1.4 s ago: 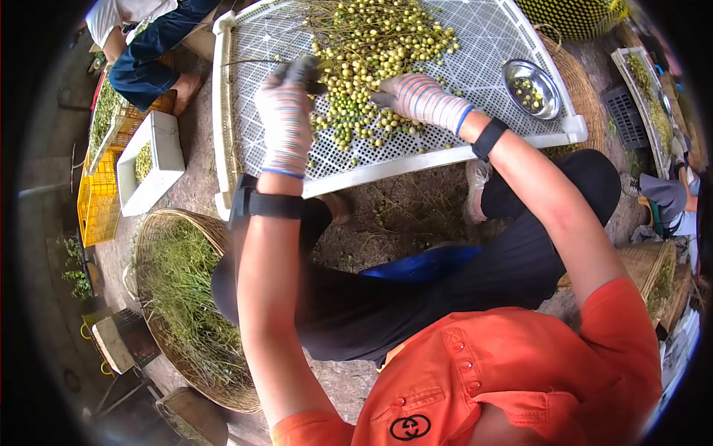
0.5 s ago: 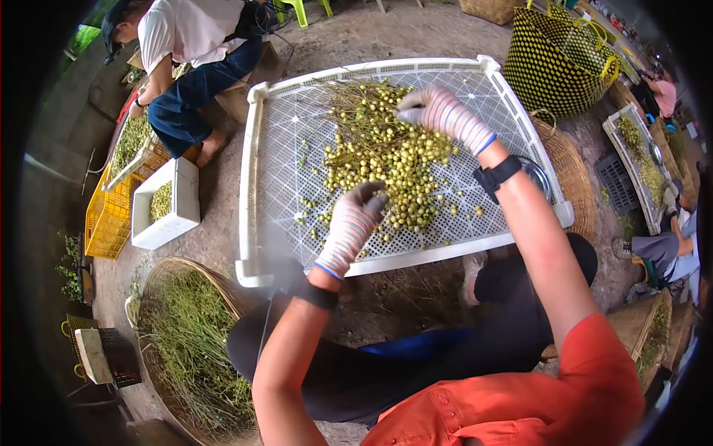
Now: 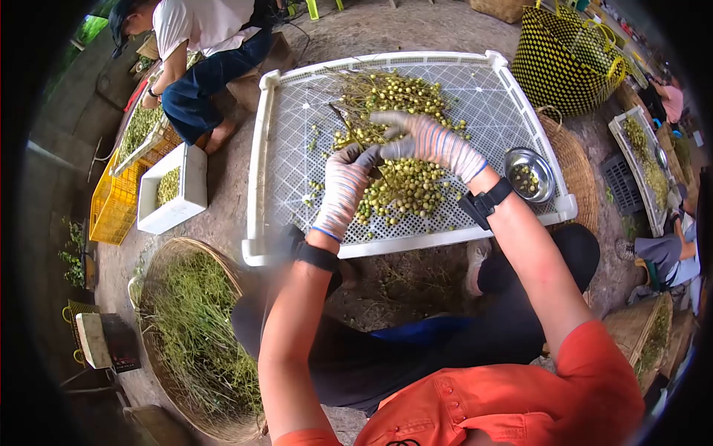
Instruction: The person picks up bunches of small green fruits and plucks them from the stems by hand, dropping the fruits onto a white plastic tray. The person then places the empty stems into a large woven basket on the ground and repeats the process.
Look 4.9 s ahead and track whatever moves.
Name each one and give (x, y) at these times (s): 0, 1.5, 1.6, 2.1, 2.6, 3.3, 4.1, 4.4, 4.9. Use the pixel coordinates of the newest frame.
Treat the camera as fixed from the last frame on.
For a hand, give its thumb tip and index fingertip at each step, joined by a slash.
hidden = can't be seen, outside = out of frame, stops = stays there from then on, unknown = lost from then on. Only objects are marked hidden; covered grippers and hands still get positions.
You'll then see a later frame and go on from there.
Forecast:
long green fruit stem: (354, 132) (344, 157) (339, 157) (334, 157) (337, 149) (333, 155) (343, 159) (342, 164) (333, 170)
left hand: (378, 149)/(380, 155) (353, 150)/(357, 150) (366, 154)/(370, 156) (356, 154)/(364, 166) (365, 154)/(372, 162) (363, 160)/(368, 168) (351, 164)/(356, 168) (359, 160)/(368, 172) (354, 162)/(352, 166)
right hand: (379, 154)/(370, 120) (391, 175)/(405, 170) (391, 179)/(401, 172) (398, 183)/(403, 177) (383, 197)/(371, 171) (399, 184)/(410, 182) (378, 188)/(378, 188) (395, 184)/(399, 183) (409, 178)/(397, 172)

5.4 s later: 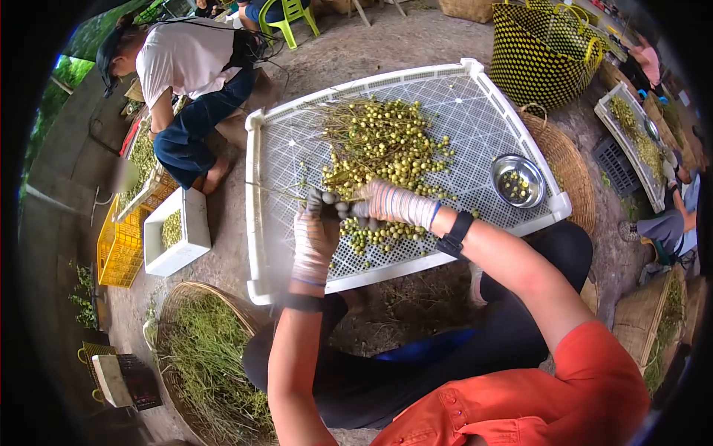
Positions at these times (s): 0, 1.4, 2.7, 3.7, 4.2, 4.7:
long green fruit stem: (306, 200) (339, 148) (350, 189) (330, 185) (320, 182) (322, 169)
dark fruit twig: hidden (368, 148) (357, 202) (355, 211) (315, 193) (322, 193)
left hand: (314, 192)/(325, 199) (372, 175)/(364, 163) (367, 202)/(366, 199) (363, 205)/(361, 204) (340, 193)/(340, 189) (346, 196)/(349, 195)
right hand: (353, 213)/(355, 215) (371, 159)/(373, 147) (367, 215)/(365, 205) (390, 216)/(388, 211) (387, 201)/(383, 198) (355, 209)/(350, 196)

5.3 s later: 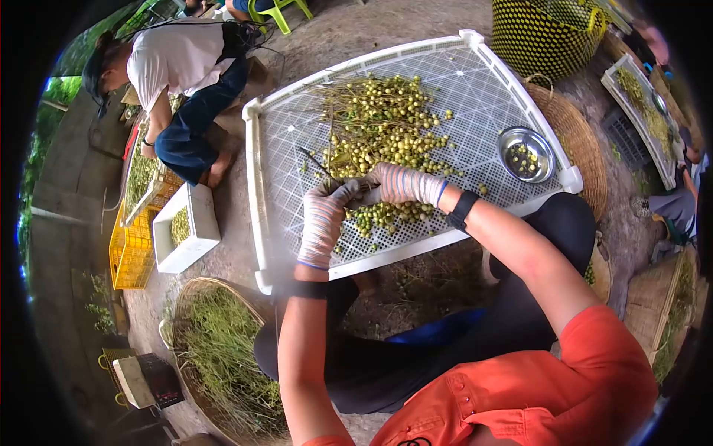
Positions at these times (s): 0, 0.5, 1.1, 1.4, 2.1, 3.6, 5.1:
dark fruit twig: (326, 175) (331, 178) (340, 179) (335, 183) (368, 180) (363, 184) (316, 200)
right hand: (357, 207)/(358, 193) (370, 185)/(372, 179) (380, 182)/(376, 176) (387, 187)/(379, 176) (381, 198)/(376, 191) (373, 202)/(375, 192) (392, 183)/(392, 179)

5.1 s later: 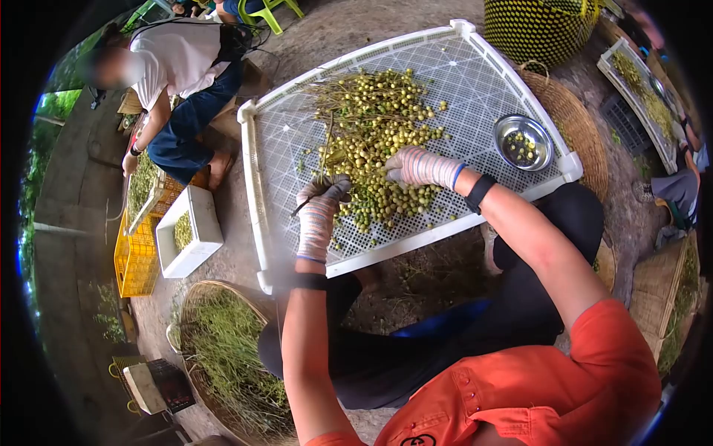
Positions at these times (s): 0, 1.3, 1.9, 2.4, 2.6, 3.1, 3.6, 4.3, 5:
long green fruit stem: (328, 156) (306, 161) (297, 166) (301, 171) (303, 174) (304, 172) (279, 187) (266, 166) (322, 149)
dark fruit twig: (312, 198) (298, 202) (292, 204) (294, 208) (295, 208) (304, 207) (278, 206) (264, 188) (316, 157)
left hand: (345, 184)/(344, 179) (337, 180)/(336, 175) (326, 181)/(326, 177) (326, 184)/(328, 187) (328, 182)/(333, 185) (335, 185)/(333, 184) (298, 185)/(301, 186) (290, 174)/(296, 171) (349, 163)/(348, 165)
right hand: (387, 177)/(387, 173) (377, 167)/(376, 155) (385, 134)/(379, 139) (377, 132)/(377, 144) (364, 192)/(358, 180) (357, 203)/(380, 212) (347, 189)/(345, 189) (346, 138)/(351, 131) (364, 195)/(365, 186)

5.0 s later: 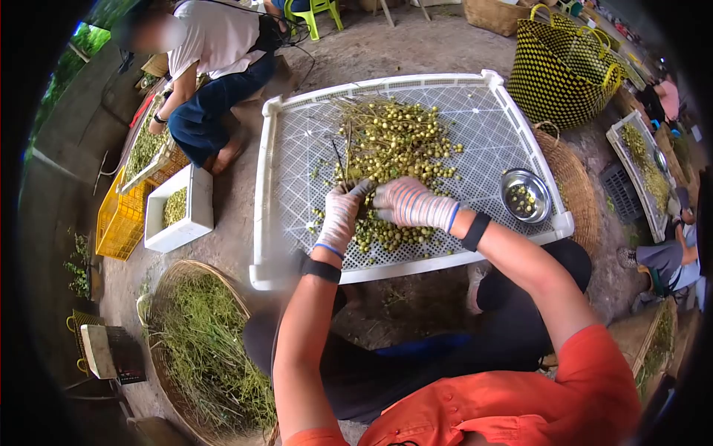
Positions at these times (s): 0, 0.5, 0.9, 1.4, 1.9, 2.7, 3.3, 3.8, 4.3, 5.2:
long green fruit stem: (348, 162) (301, 183) (307, 168) (349, 158) (349, 171) (358, 177) (342, 158) (321, 171) (301, 174) (300, 175)
dark fruit twig: (340, 167) (298, 194) (302, 183) (344, 162) (335, 170) hidden hidden hidden hidden hidden
branched fruit stem: hidden (374, 152) (377, 111) (366, 113) (398, 108) (366, 152) hidden hidden hidden hidden
left hand: (369, 181)/(367, 182) (326, 191)/(332, 192) (332, 179)/(334, 179) (378, 182)/(374, 174) (364, 186)/(362, 188) (375, 192)/(370, 199) (365, 177)/(364, 172) (349, 170)/(349, 177) (330, 177)/(333, 175) (330, 180)/(335, 176)
right hand: (378, 214)/(379, 206) (387, 187)/(366, 160) (371, 121)/(373, 121) (359, 142)/(353, 144) (414, 106)/(409, 100) (380, 119)/(381, 133) (401, 140)/(412, 155) (378, 202)/(380, 190) (381, 196)/(385, 198) (372, 198)/(378, 195)

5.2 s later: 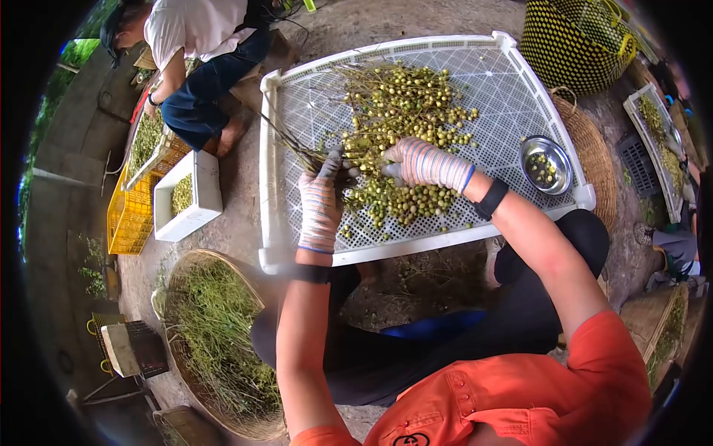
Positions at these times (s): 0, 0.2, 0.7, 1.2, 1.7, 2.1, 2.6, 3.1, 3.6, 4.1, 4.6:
long green fruit stem: (302, 152) (300, 157) (295, 158) (278, 166) (280, 160) (281, 161) (303, 153) (459, 288) hidden hidden hidden
slender brown fruit stem: hidden hidden hidden hidden hidden hidden hidden (392, 111) (384, 114) (341, 141) (320, 150)
left hand: (336, 155)/(341, 150) (330, 155)/(334, 153) (327, 155)/(330, 153) (301, 157)/(308, 151) (305, 154)/(312, 147) (311, 152)/(318, 147) (338, 154)/(344, 153) (443, 300)/(441, 284) (408, 157)/(386, 141) (347, 141)/(350, 141) (359, 154)/(369, 160)
right hand: (384, 171)/(389, 167) (388, 172)/(395, 178) (390, 167)/(392, 171) (402, 168)/(404, 164) (390, 180)/(396, 179) (390, 183)/(379, 160) (415, 180)/(424, 176) (400, 118)/(398, 118) (396, 120)/(391, 108) (369, 171)/(368, 167) (404, 171)/(400, 166)

